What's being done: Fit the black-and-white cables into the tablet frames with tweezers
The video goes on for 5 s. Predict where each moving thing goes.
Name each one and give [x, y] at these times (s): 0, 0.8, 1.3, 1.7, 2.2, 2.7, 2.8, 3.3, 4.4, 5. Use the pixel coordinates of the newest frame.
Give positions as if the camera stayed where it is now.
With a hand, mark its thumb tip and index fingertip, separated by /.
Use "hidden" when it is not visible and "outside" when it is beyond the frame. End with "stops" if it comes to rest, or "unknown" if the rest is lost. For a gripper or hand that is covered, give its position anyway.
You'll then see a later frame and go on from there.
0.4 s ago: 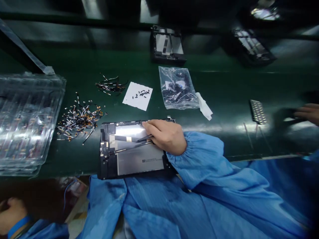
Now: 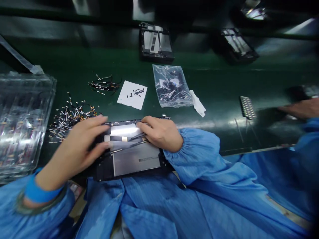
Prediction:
black tweezers: [139, 136] [149, 140] [152, 139] [152, 139] [153, 139] [171, 142] [160, 135] [162, 125] [191, 136] [184, 140]
black tablet frame with silver panel: [134, 149] [137, 149] [139, 148] [138, 148] [139, 147] [143, 147] [141, 148] [141, 148] [129, 119] [89, 105]
black foam pad: hidden hidden hidden hidden hidden hidden hidden hidden [173, 151] [147, 140]
thin black flex cable: [131, 122] [145, 121] [147, 120] [146, 120] [147, 120] [153, 119] [153, 119] [153, 119] hidden hidden
right hand: [144, 126]/[139, 125] [158, 131]/[150, 127] [155, 129]/[149, 125] [156, 129]/[149, 125] [159, 128]/[152, 124] [170, 130]/[168, 122] [157, 128]/[157, 122] [156, 124]/[158, 126] [178, 135]/[174, 142] [171, 146]/[157, 140]

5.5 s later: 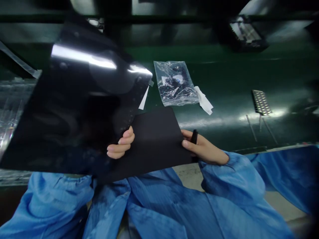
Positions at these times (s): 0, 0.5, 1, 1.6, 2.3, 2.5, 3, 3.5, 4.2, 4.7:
black tweezers: [194, 137] [233, 130] [167, 43] [136, 92] [131, 97] [112, 111] [103, 117] [108, 125] [134, 92] [135, 91]
black tablet frame with silver panel: [109, 121] [149, 147] [127, 41] [98, 41] stops
black foam pad: [152, 143] [159, 155] [126, 54] [97, 51] stops
right hand: [178, 142]/[165, 134] [197, 131]/[194, 131] [171, 34]/[157, 54] [134, 96]/[133, 96] [127, 103]/[128, 104] [107, 114]/[107, 114] [101, 118]/[98, 118] [104, 121]/[99, 119] [128, 96]/[130, 98] [132, 98]/[134, 100]

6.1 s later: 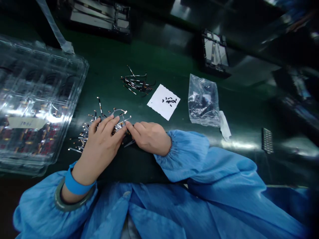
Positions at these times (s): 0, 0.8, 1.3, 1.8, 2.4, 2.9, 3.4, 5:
black tweezers: [130, 143] [172, 98] [174, 101] [158, 122] [156, 124] [153, 125] [135, 127] hidden
black tablet frame with silver panel: [215, 51] [215, 51] [215, 51] [215, 51] [215, 51] [215, 51] [215, 51] [161, 20]
left hand: [121, 134]/[126, 126] [119, 135]/[126, 128] [120, 135]/[126, 127] [120, 135]/[126, 127] [121, 136]/[127, 126] [120, 136]/[127, 128] [122, 136]/[127, 128] [118, 124]/[118, 111]
right hand: [130, 130]/[125, 124] [166, 101]/[166, 99] [163, 104]/[165, 106] [148, 124]/[150, 122] [149, 125]/[147, 124] [149, 125]/[147, 124] [131, 128]/[128, 127] [166, 22]/[168, 19]

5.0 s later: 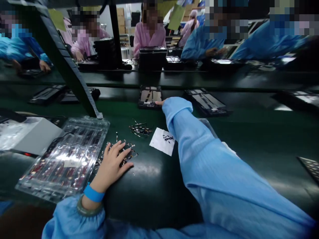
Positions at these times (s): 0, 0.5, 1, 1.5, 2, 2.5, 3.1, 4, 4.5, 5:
black tweezers: hidden hidden hidden [235, 159] [231, 157] [203, 166] [194, 158] [188, 156] [187, 155] [201, 161]
black tablet frame with silver panel: [151, 97] [140, 99] [147, 181] [159, 191] [156, 188] [163, 194] stops
black foam pad: hidden [139, 116] [155, 215] [170, 226] [170, 226] hidden hidden hidden hidden hidden
thin black flex cable: hidden hidden hidden hidden hidden hidden hidden hidden [61, 141] [55, 144]
left hand: [129, 161]/[130, 150] [104, 139]/[117, 137] [127, 166]/[121, 160] [141, 159]/[138, 153] [141, 160]/[140, 156] [180, 187]/[170, 171] [167, 179]/[156, 167] [69, 167]/[62, 166] [63, 148]/[58, 146] [57, 144]/[55, 146]
right hand: [154, 96]/[156, 94] [145, 101]/[152, 108] unknown

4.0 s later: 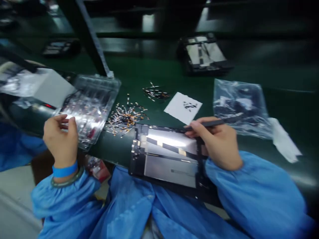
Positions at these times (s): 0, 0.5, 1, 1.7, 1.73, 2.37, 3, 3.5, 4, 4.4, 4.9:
black tweezers: [212, 123] [210, 122] [232, 129] [159, 151] [159, 151] [161, 154] [196, 132] [205, 135] [172, 144] [170, 143] [173, 144]
thin black flex cable: hidden [70, 98] [63, 98] [163, 124] [164, 124] [162, 126] [166, 123] [193, 128] [176, 132] stops
left hand: [78, 120]/[72, 119] [73, 105]/[69, 103] [64, 98]/[63, 100] [162, 140]/[164, 139] [163, 140]/[164, 141] [161, 140]/[164, 142] [172, 141]/[171, 139] unknown
right hand: [187, 120]/[191, 123] [184, 121]/[188, 124] [207, 123]/[199, 127] [164, 139]/[159, 135] [164, 139]/[160, 136] [166, 140]/[163, 139] [170, 132]/[166, 127] [200, 129]/[193, 124] [185, 138]/[179, 136] stops

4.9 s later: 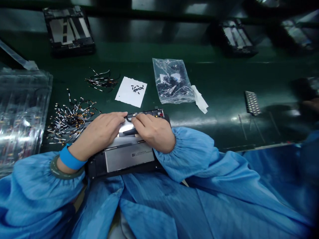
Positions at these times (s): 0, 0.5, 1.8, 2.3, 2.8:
black tweezers: [130, 132] [140, 135] [162, 131] [187, 129] [183, 146]
black tablet frame with silver panel: [129, 143] [128, 143] [131, 144] [122, 117] [67, 103]
black foam pad: hidden hidden hidden [148, 153] [140, 151]
thin black flex cable: [130, 118] [133, 117] [140, 115] hidden hidden
left hand: [121, 127]/[127, 121] [119, 124]/[128, 119] [121, 123]/[127, 116] [92, 94]/[91, 104] [116, 128]/[106, 137]
right hand: [136, 123]/[134, 123] [145, 125]/[138, 123] [166, 123]/[160, 116] [174, 129]/[170, 133] [175, 158]/[161, 155]

